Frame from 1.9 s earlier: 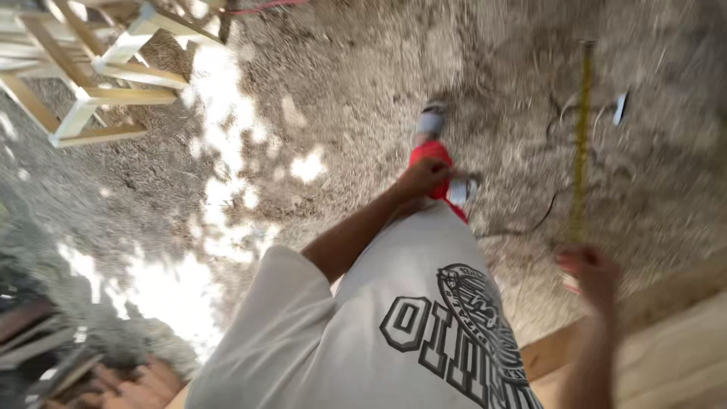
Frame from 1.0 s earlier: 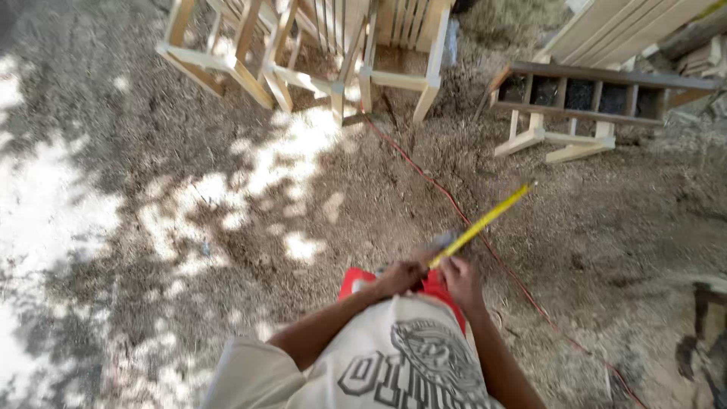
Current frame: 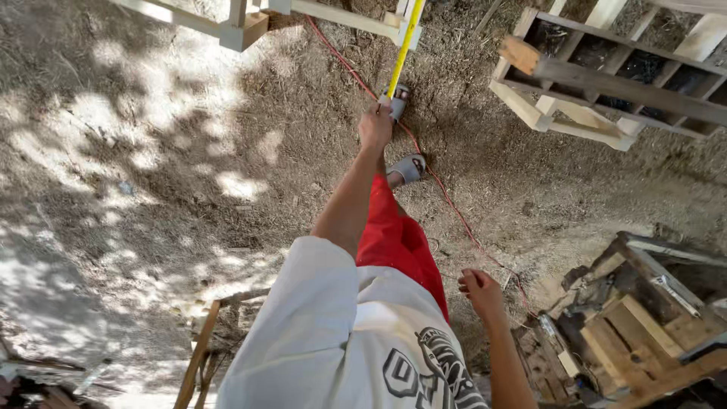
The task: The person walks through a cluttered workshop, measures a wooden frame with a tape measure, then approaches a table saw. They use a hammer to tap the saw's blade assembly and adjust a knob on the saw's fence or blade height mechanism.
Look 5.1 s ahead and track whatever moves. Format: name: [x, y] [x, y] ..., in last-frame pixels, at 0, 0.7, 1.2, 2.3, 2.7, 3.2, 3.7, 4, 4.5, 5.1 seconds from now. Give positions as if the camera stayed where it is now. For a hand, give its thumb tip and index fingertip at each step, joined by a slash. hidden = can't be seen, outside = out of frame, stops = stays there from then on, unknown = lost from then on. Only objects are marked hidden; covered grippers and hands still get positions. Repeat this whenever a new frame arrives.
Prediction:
red and yellow tape measure: [384, 105] [389, 94] [388, 95] [391, 158] [361, 187] [371, 110] [394, 203] [405, 247] [420, 312] [268, 275]
left hand: [391, 96]/[390, 101] [393, 85]/[391, 102] [395, 87]/[390, 95] [411, 153]/[401, 148] [385, 173]/[373, 181] [409, 89]/[396, 101] [391, 96]/[383, 106] [485, 99]/[477, 90] outside outside
right hand: [467, 269]/[464, 269] [481, 258]/[471, 255] [482, 263]/[473, 261] [446, 275]/[436, 270] [408, 326]/[400, 322] [411, 263]/[402, 264] [431, 279]/[418, 278] [455, 231]/[437, 227] [431, 316]/[426, 297] [294, 285]/[287, 282]

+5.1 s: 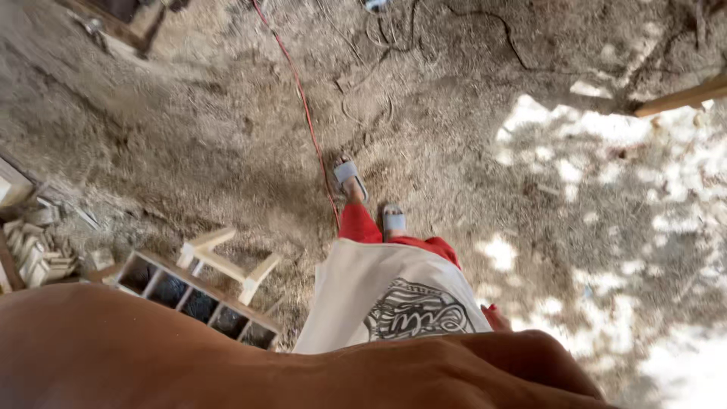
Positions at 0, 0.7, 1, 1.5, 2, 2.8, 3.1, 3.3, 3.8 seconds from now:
red and yellow tape measure: [492, 312] [441, 142] [421, 85] [290, 11] [180, 15] outside outside outside outside
left hand: outside [393, 97]/[408, 59] [305, 103]/[294, 120] [246, 11]/[232, 10] outside outside outside outside outside
right hand: [482, 274]/[488, 276] [428, 110]/[426, 116] [401, 59]/[399, 58] outside outside outside outside outside outside

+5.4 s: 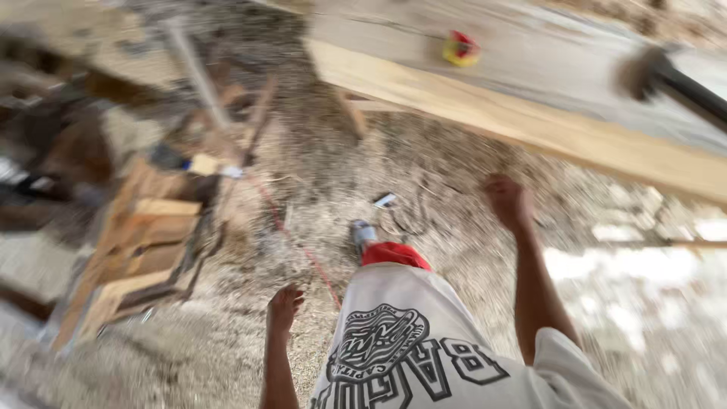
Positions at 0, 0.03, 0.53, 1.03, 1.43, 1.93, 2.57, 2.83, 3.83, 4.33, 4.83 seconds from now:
black-handled claw hammer: [676, 86] [676, 86] [676, 86] [658, 94] [629, 131] [363, 202] [77, 246] [104, 258] outside outside [12, 200]
left hand: [298, 277]/[303, 277] [304, 280]/[310, 280] [409, 313]/[407, 317] [462, 302]/[456, 298] [406, 405]/outside outside outside outside outside outside/[3, 407] outside/[3, 405]
right hand: [491, 181]/[485, 171] [486, 198]/[483, 186] [710, 152]/[723, 152] [680, 106]/[656, 115] [588, 93]/[583, 93] [331, 194]/[345, 194] [43, 254]/[62, 250] [75, 264]/[92, 257] outside outside outside/[14, 202]

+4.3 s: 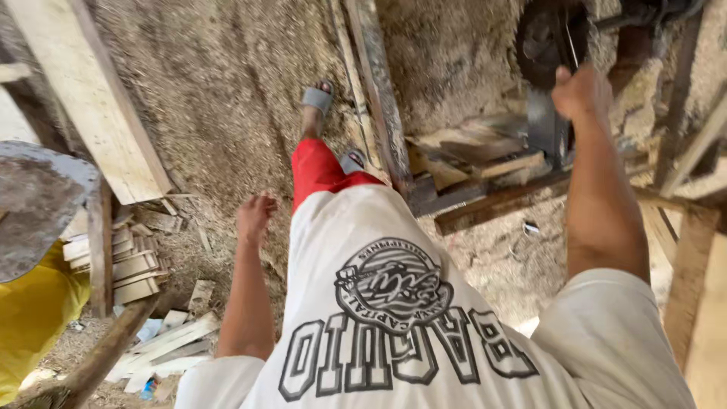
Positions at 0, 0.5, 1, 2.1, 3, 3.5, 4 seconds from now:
black-handled claw hammer: [570, 55] [571, 81] [567, 174] [543, 215] [508, 224] [494, 220] [501, 220]
left hand: [267, 186]/[275, 193] [272, 186]/[279, 192] [284, 183]/[288, 191] [286, 153]/[279, 163] unknown
right hand: [556, 60]/[579, 67] [558, 85]/[577, 97] [557, 170]/[539, 181] [531, 189]/[551, 226] [497, 209]/[510, 238] [484, 215]/[509, 242] [487, 213]/[505, 241]

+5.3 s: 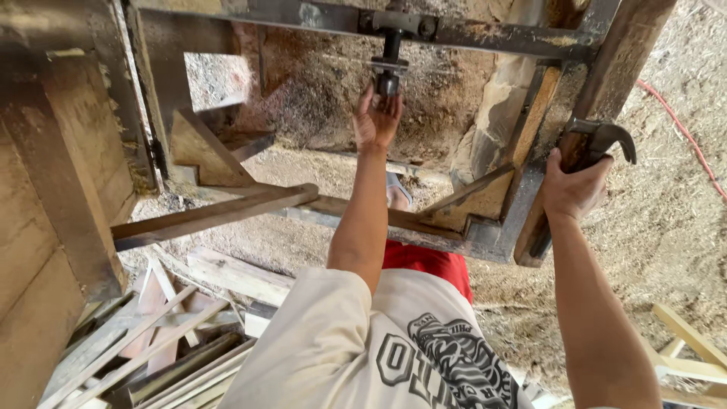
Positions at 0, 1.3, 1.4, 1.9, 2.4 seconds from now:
black-handled claw hammer: [591, 153] [579, 177] [581, 175] [583, 177] [590, 162]
dark metal arbor nut: [387, 84] [375, 106] [376, 105] [380, 107] [382, 101]
left hand: [366, 79]/[382, 73] [352, 98]/[382, 95] [354, 91]/[379, 83] [362, 97]/[382, 89] [369, 86]/[379, 80]
right hand: [556, 154]/[601, 155] [546, 174]/[591, 176] [548, 174]/[597, 178] [553, 172]/[594, 176] [555, 168]/[603, 167]

